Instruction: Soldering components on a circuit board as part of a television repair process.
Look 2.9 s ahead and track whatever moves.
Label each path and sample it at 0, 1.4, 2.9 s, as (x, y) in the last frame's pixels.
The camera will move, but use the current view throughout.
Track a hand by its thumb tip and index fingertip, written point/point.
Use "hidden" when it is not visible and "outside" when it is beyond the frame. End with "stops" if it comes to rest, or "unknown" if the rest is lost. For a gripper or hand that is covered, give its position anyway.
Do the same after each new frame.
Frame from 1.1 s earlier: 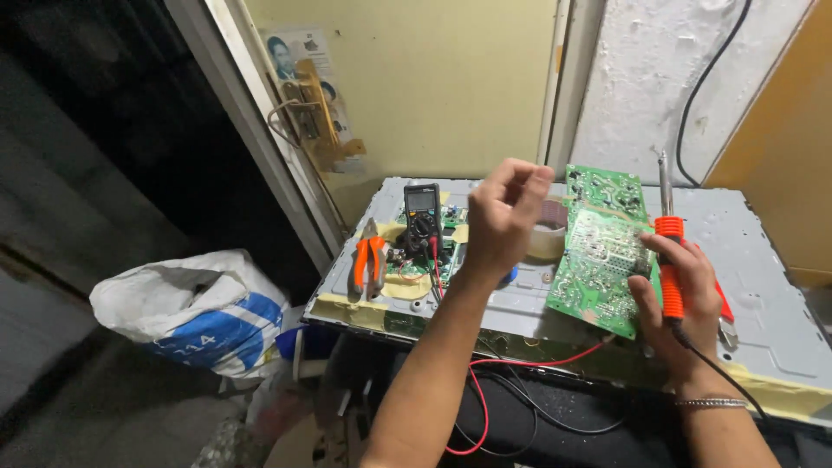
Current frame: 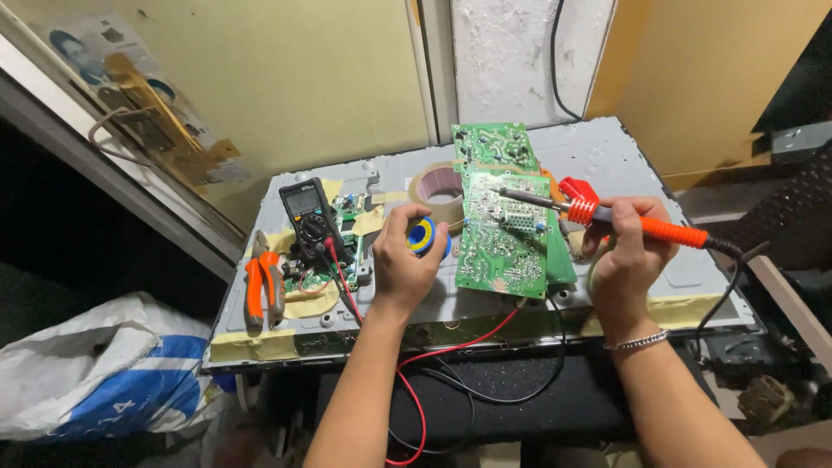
orange-handled soldering iron: (614, 220) (589, 230) (588, 233)
blue and yellow solder wire spool: (422, 237) (450, 237) (456, 235)
left hand: (439, 226)/(427, 215) (463, 225)/(451, 207) (467, 232)/(457, 209)
right hand: (619, 199)/(604, 205) (589, 212)/(578, 217) (583, 216)/(575, 229)

